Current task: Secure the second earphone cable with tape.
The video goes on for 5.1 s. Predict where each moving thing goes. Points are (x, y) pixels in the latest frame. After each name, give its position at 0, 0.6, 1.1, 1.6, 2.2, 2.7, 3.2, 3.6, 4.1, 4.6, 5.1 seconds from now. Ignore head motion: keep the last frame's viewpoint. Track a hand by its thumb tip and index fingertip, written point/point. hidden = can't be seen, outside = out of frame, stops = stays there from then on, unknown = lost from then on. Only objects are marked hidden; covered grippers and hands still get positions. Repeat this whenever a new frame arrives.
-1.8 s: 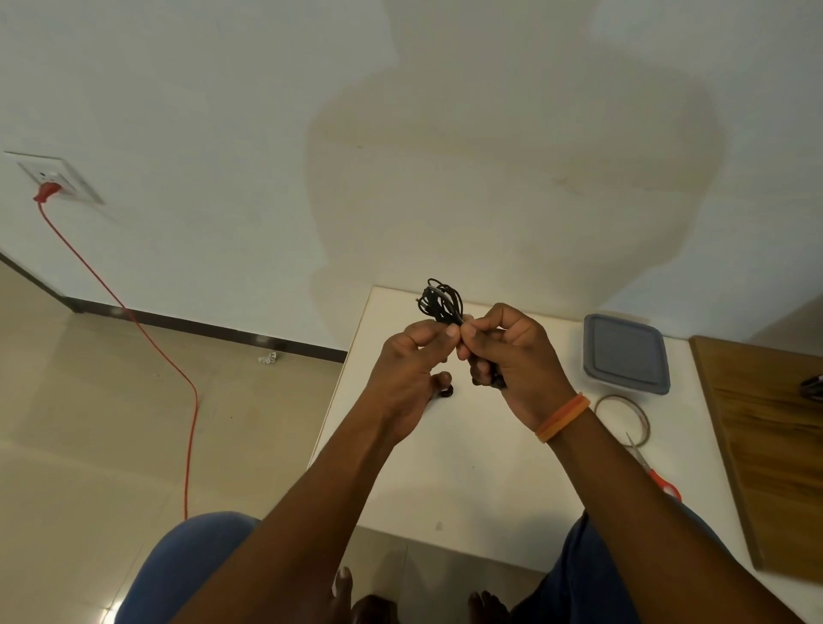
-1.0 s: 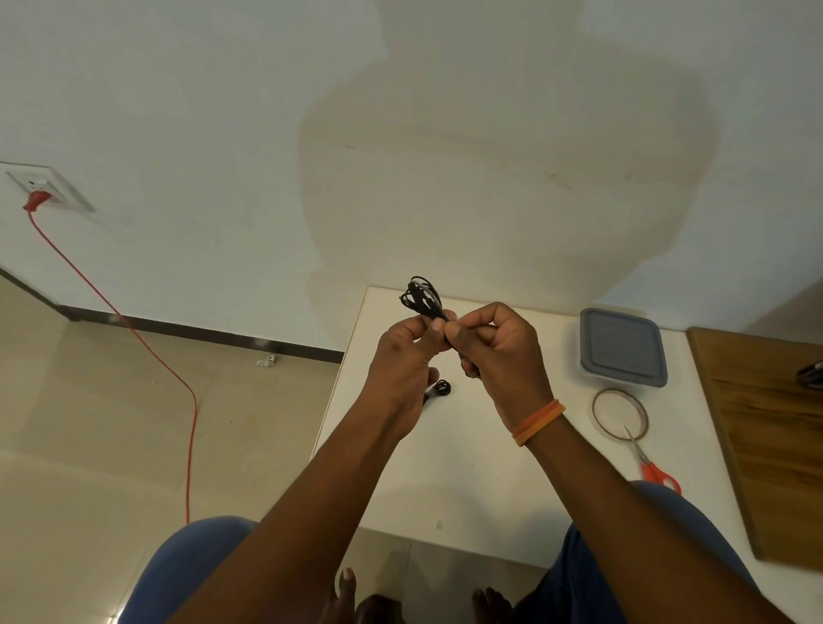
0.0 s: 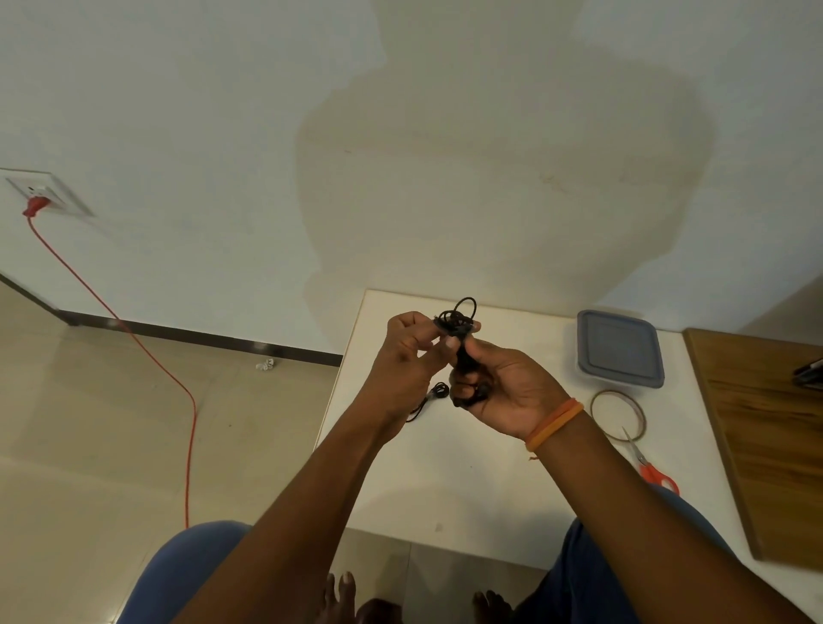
black coiled earphones: (463, 347) (432, 338) (455, 356) (461, 368) (447, 369) (433, 373) (430, 374) (430, 377) (436, 363) (453, 368) (461, 363)
left hand: (456, 335)/(475, 322) (455, 333)/(450, 326) (451, 346)/(453, 342) (446, 352)/(450, 354) (430, 344)/(433, 354) (436, 368)/(436, 369) (434, 364)/(436, 368) (438, 366)/(438, 370) (441, 357)/(442, 354) (450, 362)/(449, 355) (450, 352)/(455, 334)
right hand: (457, 342)/(443, 337) (463, 336)/(456, 335) (461, 336)/(453, 358) (463, 341)/(461, 378) (453, 361)/(445, 360) (447, 369)/(447, 364) (450, 384)/(433, 363) (448, 369)/(444, 368) (456, 358)/(449, 358) (458, 361)/(451, 363) (466, 355)/(465, 359)

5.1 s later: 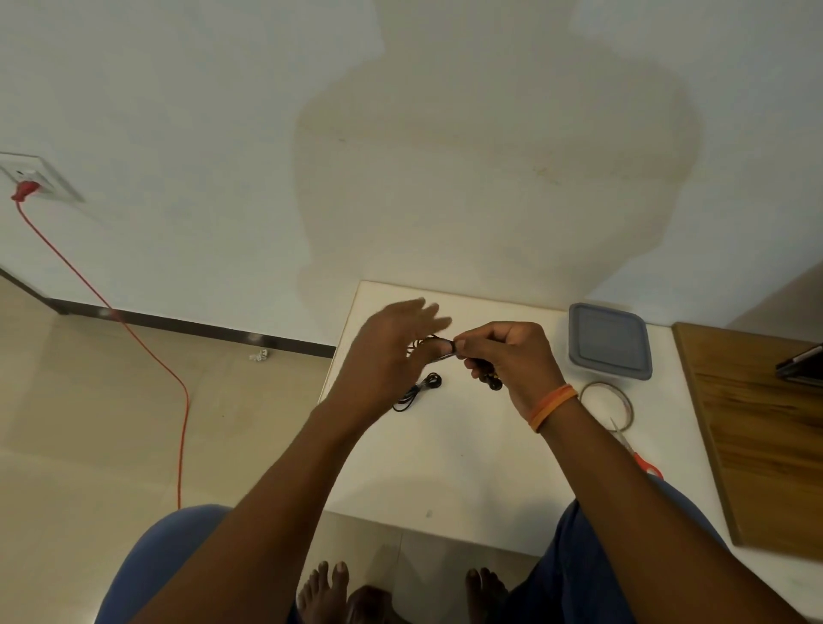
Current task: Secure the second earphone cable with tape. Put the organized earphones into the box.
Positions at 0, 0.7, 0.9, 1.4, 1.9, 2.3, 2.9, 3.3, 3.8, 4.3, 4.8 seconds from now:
black coiled earphones: (453, 347) (456, 350) (458, 351) (453, 357) (462, 353) (455, 375) (473, 395) stops
gray square lid: (610, 340) (610, 340) (610, 340) (610, 340) (610, 340) (610, 340) (610, 339) (579, 312) (443, 479) (456, 488) (453, 489)
left hand: (443, 341)/(448, 323) (448, 354)/(451, 360) (447, 354)/(447, 356) (444, 360)/(448, 349) (419, 354)/(423, 318) (427, 371)/(429, 341) (454, 378)/(456, 364) (430, 348)/(433, 341) (440, 440)/(438, 393) (449, 463)/(431, 432) (448, 455)/(429, 426)
right hand: (459, 344)/(457, 348) (461, 344)/(451, 349) (470, 334)/(450, 345) (465, 351)/(449, 347) (461, 361)/(463, 350) (458, 391)/(468, 372) (595, 360)/(601, 367) (579, 345)/(580, 350) (468, 439)/(466, 427) (480, 450)/(494, 452) (470, 465)/(502, 452)

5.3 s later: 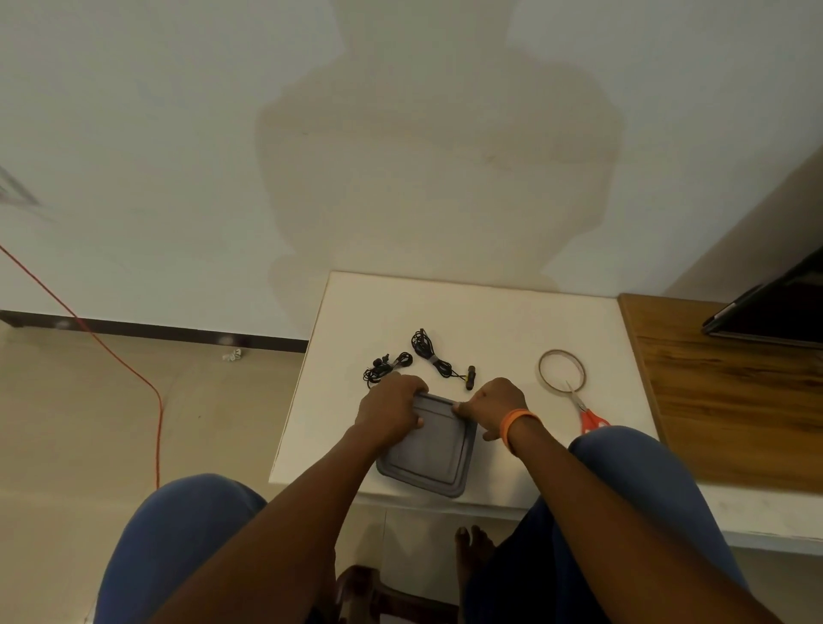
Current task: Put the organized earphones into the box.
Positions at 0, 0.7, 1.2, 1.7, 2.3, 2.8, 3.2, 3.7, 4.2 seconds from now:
black coiled earphones: (437, 362) (437, 362) (437, 362) (423, 349) (423, 343) (434, 396) (425, 413) (428, 416) (435, 420)
gray square lid: (428, 444) (464, 393) (504, 329) stops
clear plastic box: (428, 452) (431, 435) (431, 435) (431, 435) (423, 428) (421, 420) (425, 420) (426, 419) (432, 422)
left hand: (423, 421)/(425, 387) (428, 396)/(407, 386) (408, 405)/(406, 389) (386, 395)/(395, 385) (399, 404)/(381, 405) (400, 410)/(383, 407) (397, 407)/(384, 408) (381, 383)/(368, 362) (379, 398)/(372, 387)
right hand: (452, 410)/(475, 414) (496, 369)/(500, 370) (514, 363)/(507, 361) (436, 356)/(449, 353) (432, 359)/(441, 365) (441, 401)/(452, 414) (434, 430)/(448, 431) (428, 425)/(457, 394) (434, 407)/(462, 381)

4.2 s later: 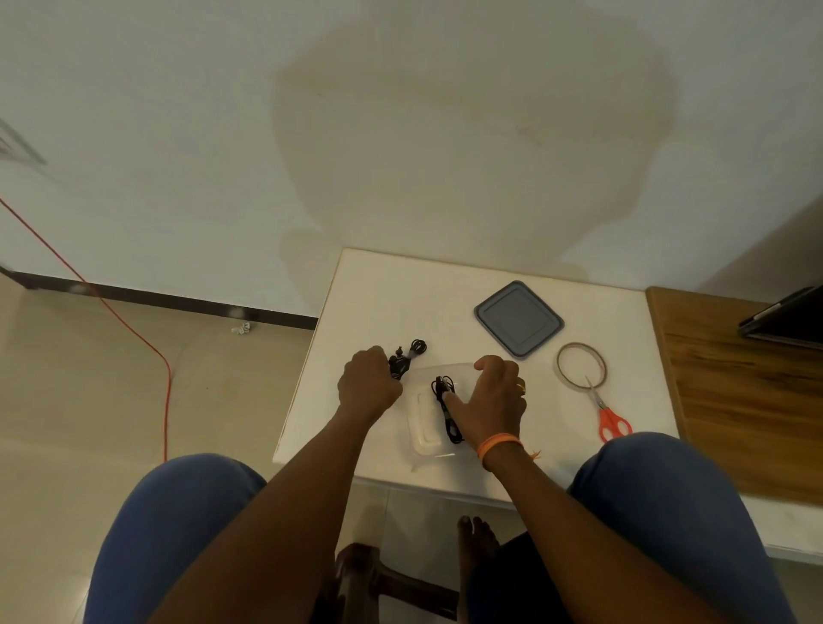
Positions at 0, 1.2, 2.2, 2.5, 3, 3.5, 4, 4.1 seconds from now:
black coiled earphones: (403, 360) (425, 429) (445, 383) (445, 384) (425, 430) hidden hidden hidden
gray square lid: (518, 318) (518, 318) (521, 315) (507, 315) (451, 382) (449, 402) stops
clear plastic box: (445, 410) (452, 408) (469, 414) (469, 414) (469, 414) (455, 444) (458, 429) (457, 428)
left hand: (389, 380)/(382, 369) (417, 393)/(404, 385) (446, 387)/(431, 394) (440, 381)/(434, 391) (416, 373)/(415, 396) (415, 399)/(408, 420) (423, 423)/(415, 436) (422, 425)/(413, 438)
right hand: (447, 393)/(477, 369) (449, 407)/(468, 409) (504, 355)/(507, 339) (505, 340)/(503, 332) (501, 385)/(501, 396) (500, 402)/(498, 414) (506, 413)/(497, 408) (505, 413)/(498, 408)

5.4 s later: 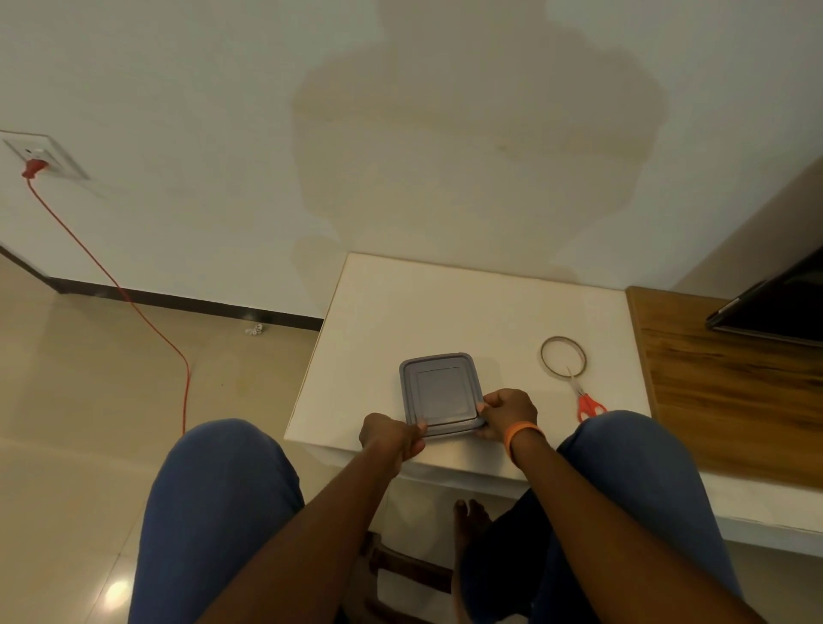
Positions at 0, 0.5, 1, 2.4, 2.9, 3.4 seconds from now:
gray square lid: (442, 395) (470, 396) (467, 392) (543, 288) stops
clear plastic box: (442, 408) (471, 407) (468, 403) (538, 308) stops
thin tape roll: (563, 358) (563, 358) (563, 358) (563, 358) (563, 358) (537, 360)
left hand: (428, 427)/(416, 432) (444, 430)/(431, 429) (433, 352)/(429, 350) (480, 352)/(462, 344) (537, 367)/(544, 352) (536, 375)/(529, 368)
right hand: (476, 412)/(480, 406) (500, 336)/(497, 374) (484, 331)/(494, 366) (556, 310)/(565, 315) (565, 353)/(603, 357) (567, 395)/(578, 398)

